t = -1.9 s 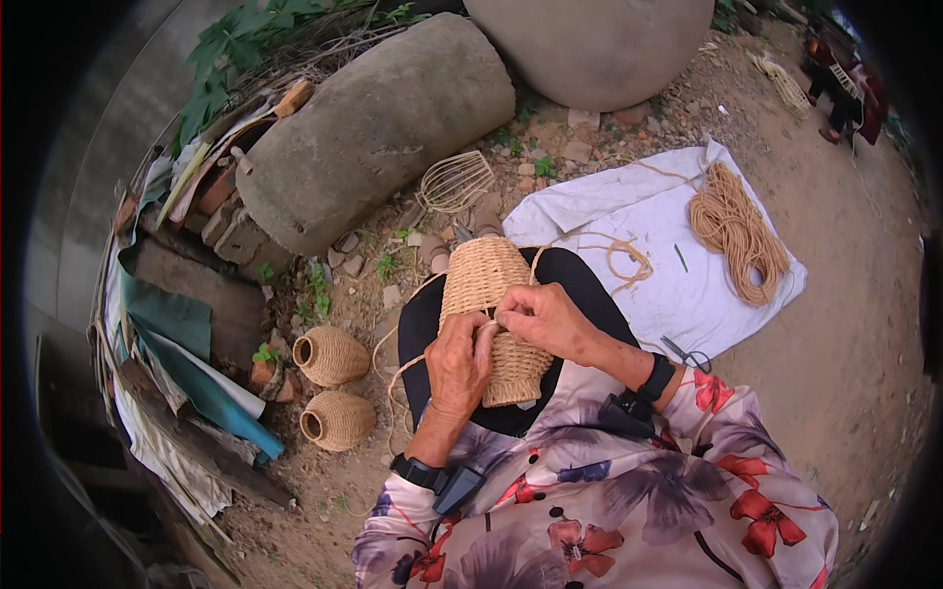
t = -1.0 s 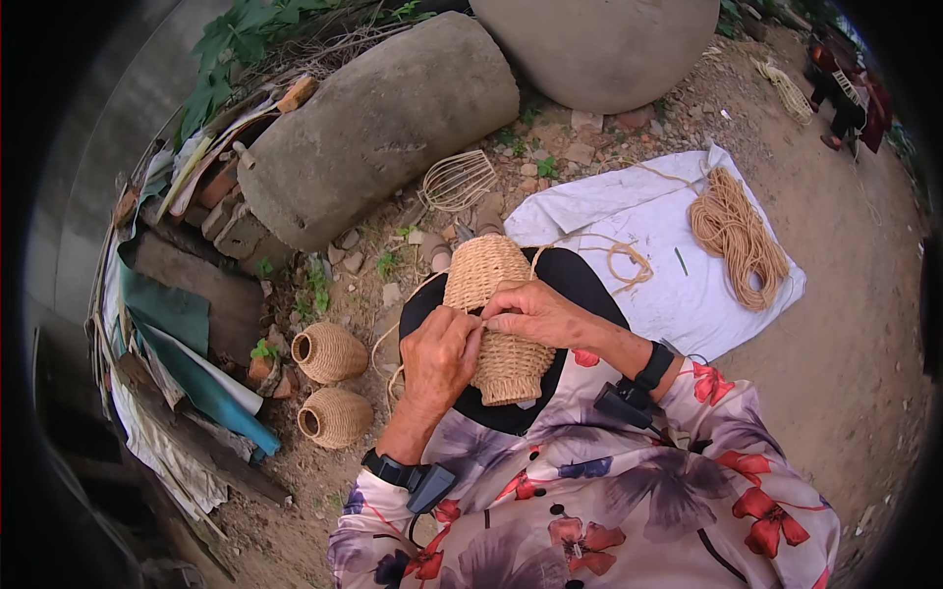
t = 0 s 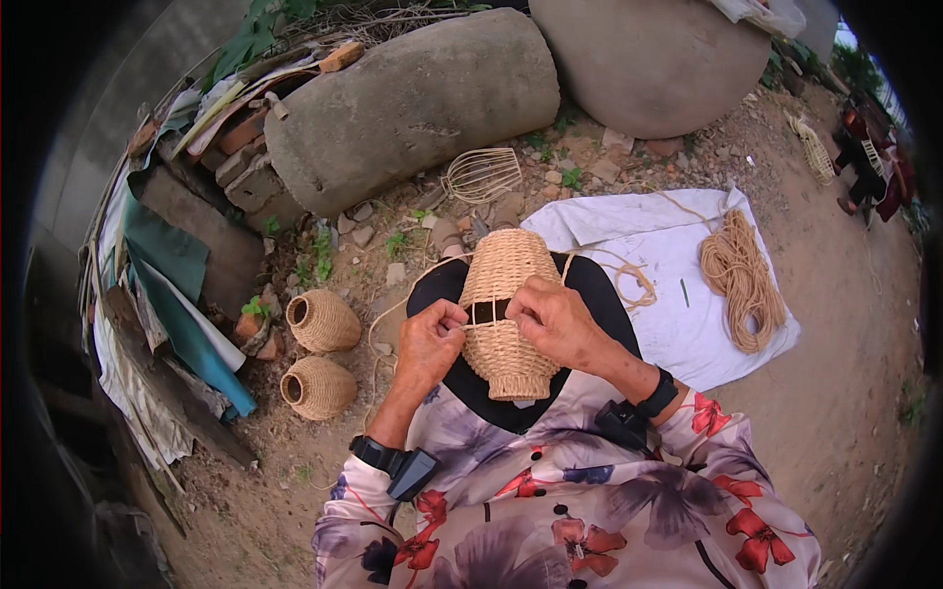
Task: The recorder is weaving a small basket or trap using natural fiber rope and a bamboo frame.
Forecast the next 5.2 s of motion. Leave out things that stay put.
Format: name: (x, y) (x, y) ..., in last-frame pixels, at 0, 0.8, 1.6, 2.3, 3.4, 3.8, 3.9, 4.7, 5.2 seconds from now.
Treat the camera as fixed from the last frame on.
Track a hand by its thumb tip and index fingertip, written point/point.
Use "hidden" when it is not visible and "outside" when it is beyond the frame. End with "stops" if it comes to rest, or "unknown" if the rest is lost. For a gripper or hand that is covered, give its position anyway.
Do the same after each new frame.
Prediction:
long weaving strand of fiber rope: (474, 325) (502, 329) (460, 344) (447, 344) (467, 333) (435, 320) (440, 315) (438, 301) (441, 343)
left hand: (456, 332)/(461, 319) (485, 334)/(496, 327) (452, 342)/(448, 339) (432, 341)/(431, 335) (457, 333)/(452, 334) (461, 318)/(463, 327) (474, 321)/(470, 332) (484, 330)/(463, 309) (460, 328)/(450, 314)
right hand: (522, 319)/(520, 314) (565, 320)/(563, 313) (518, 330)/(520, 321) (526, 328)/(510, 321) (525, 303)/(530, 292) (530, 303)/(527, 288) (530, 303)/(527, 288) (554, 310)/(555, 300) (551, 309)/(551, 300)

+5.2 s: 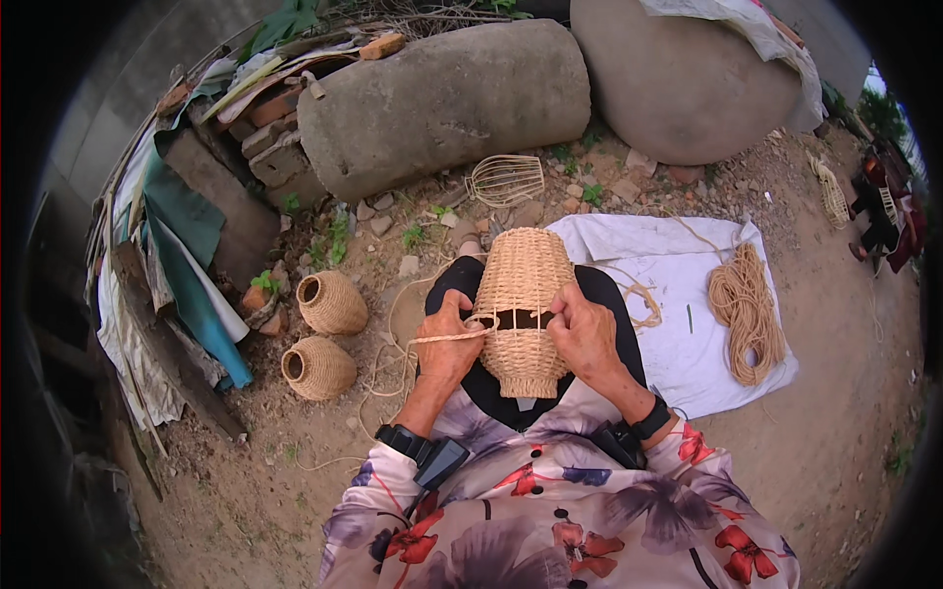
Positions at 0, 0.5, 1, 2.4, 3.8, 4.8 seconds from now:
long weaving strand of fiber rope: (449, 337) (435, 354) (444, 367) (620, 317) (466, 297) (463, 333)
left hand: (470, 325)/(461, 309) (454, 316)/(456, 322) (483, 325)/(467, 311) (487, 322)/(485, 316) (462, 315)/(464, 317) (451, 332)/(448, 316)
right hand: (561, 316)/(562, 307) (573, 316)/(574, 308) (575, 322)/(576, 315) (744, 361)/(746, 382) (582, 318)/(578, 314) (572, 303)/(555, 295)

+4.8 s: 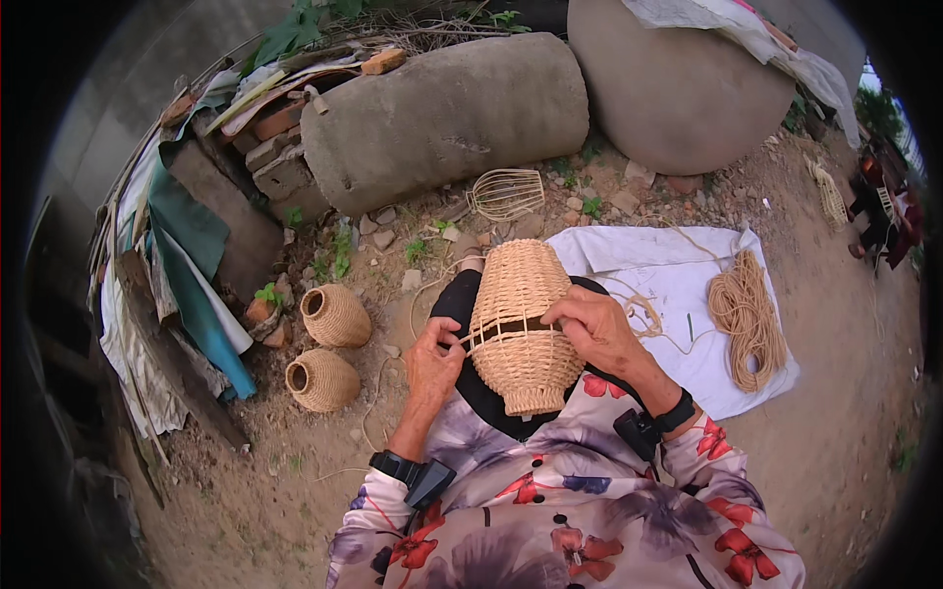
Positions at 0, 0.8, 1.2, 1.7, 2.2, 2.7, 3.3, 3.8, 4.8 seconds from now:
partly woven rope basket: (525, 324) (539, 348) (538, 353) (536, 357) (535, 357) (533, 341) stops
long weaving strand of fiber rope: (467, 345) (493, 361) (455, 359) (436, 353) (423, 352) (475, 344) (463, 332) (472, 342) (480, 346)
left hand: (455, 344)/(453, 329) (488, 367)/(485, 365) (438, 368)/(434, 354) (403, 354)/(396, 345) (379, 357)/(376, 360) (471, 351)/(470, 344) (467, 338)/(464, 330) (457, 342)/(453, 319) (472, 343)/(471, 337)
right hand: (575, 315)/(558, 307) (520, 270)/(533, 263) (523, 274)/(533, 269) (523, 274)/(532, 270) (523, 274)/(532, 267) (545, 315)/(542, 273) (527, 361)/(538, 334) (535, 367)/(543, 337) (539, 364)/(542, 336)

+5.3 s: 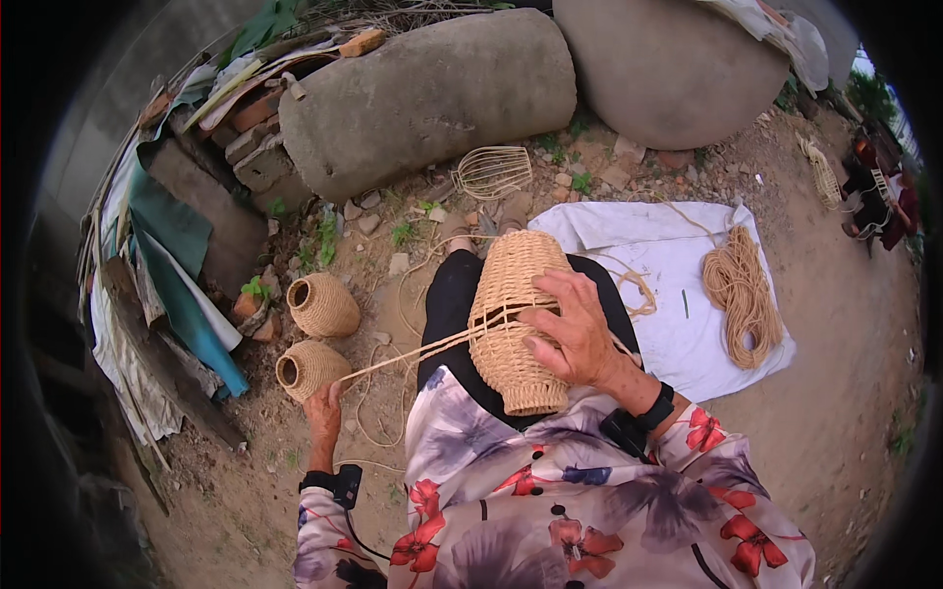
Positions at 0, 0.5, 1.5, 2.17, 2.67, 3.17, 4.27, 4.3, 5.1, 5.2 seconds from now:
long weaving strand of fiber rope: (413, 355) (429, 358) (452, 333) (451, 320) (440, 338) (434, 345) (430, 318) (431, 318) (434, 396) (436, 403)
left hand: (601, 178)/(602, 175) (563, 249)/(565, 225) (475, 345)/(453, 311) (473, 345)/(446, 311) (451, 348)/(425, 323) (457, 370)/(451, 366) (478, 337)/(468, 312) (471, 338)/(462, 318) (456, 332)/(464, 328) (459, 334)/(463, 328)
right hand: (529, 343)/(529, 318) (537, 285)/(529, 282) (526, 357)/(529, 341) (545, 346)/(546, 335) (540, 351)/(545, 337) (540, 350)/(546, 336) (526, 345)/(533, 333) (525, 345)/(533, 334) (538, 349)/(544, 340) (537, 355)/(543, 346)

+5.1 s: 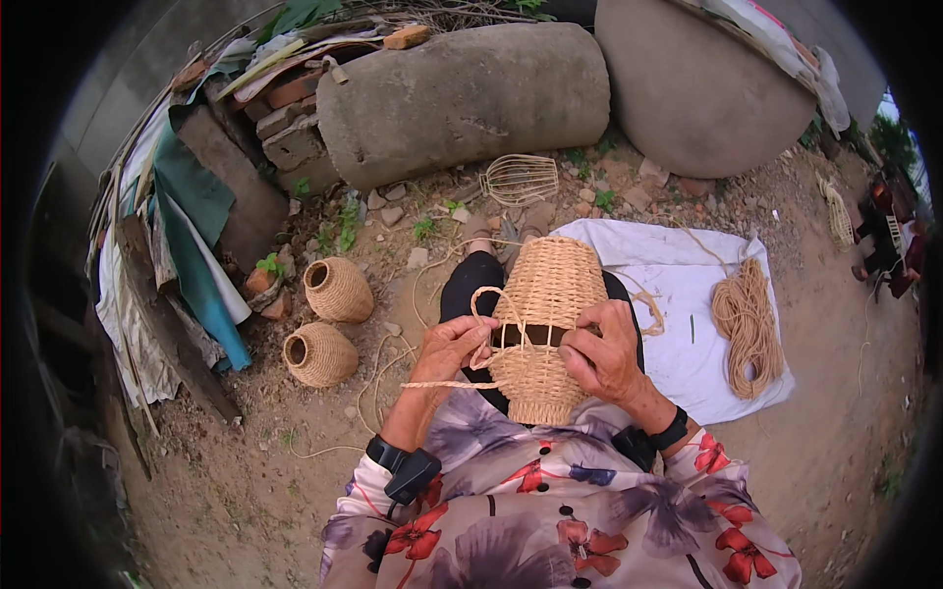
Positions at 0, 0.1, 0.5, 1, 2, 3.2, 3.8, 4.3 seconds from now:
long weaving strand of fiber rope: (454, 384) (455, 392) (457, 408) (453, 373) (470, 441) (448, 427) (462, 466) (385, 358)
left hand: (485, 326)/(493, 323) (488, 328)/(492, 323) (489, 336)/(483, 309) (515, 325)/(507, 294) (498, 366)/(491, 359) (479, 342)/(476, 335) (482, 354)/(480, 342) (277, 346)/(273, 350)
right hand: (564, 351)/(571, 343) (563, 356)/(570, 348) (561, 358)/(566, 349) (577, 270)/(580, 253) (544, 266)/(551, 255) (541, 255)/(544, 252) stops

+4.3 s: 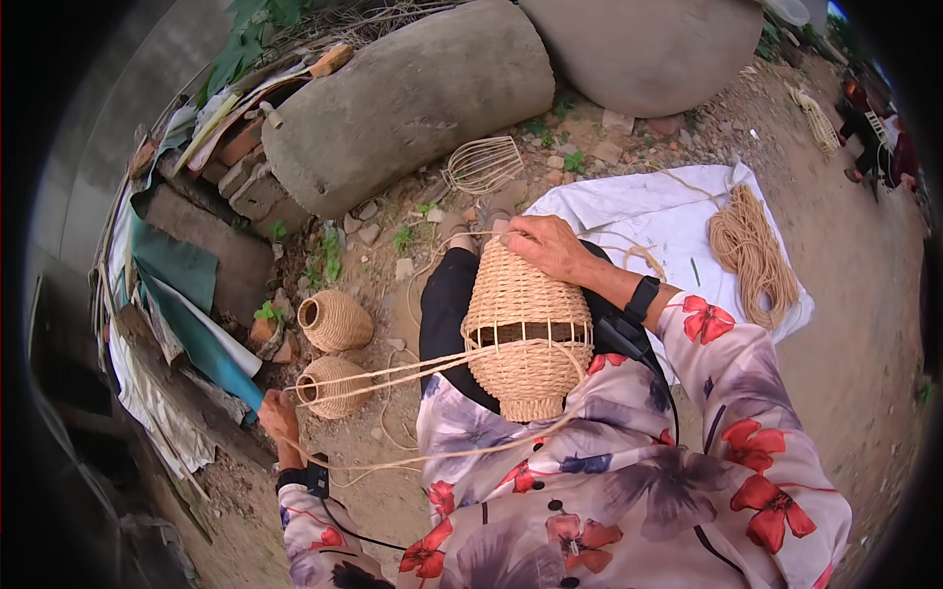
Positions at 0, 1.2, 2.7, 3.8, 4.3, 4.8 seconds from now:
long weaving strand of fiber rope: (390, 375) (425, 375) (463, 333) (425, 416) (423, 417) (575, 284)
left hand: (286, 390)/(284, 395) (375, 368)/(368, 350) (465, 349)/(466, 353) (506, 360)/(492, 339) (514, 356)/(498, 350) (509, 349)/(492, 337)
right hand: (508, 242)/(510, 240) (510, 240)/(513, 239) (558, 244)/(555, 235) (500, 297)/(483, 289) (498, 313)/(486, 309) (658, 205)/(643, 196)

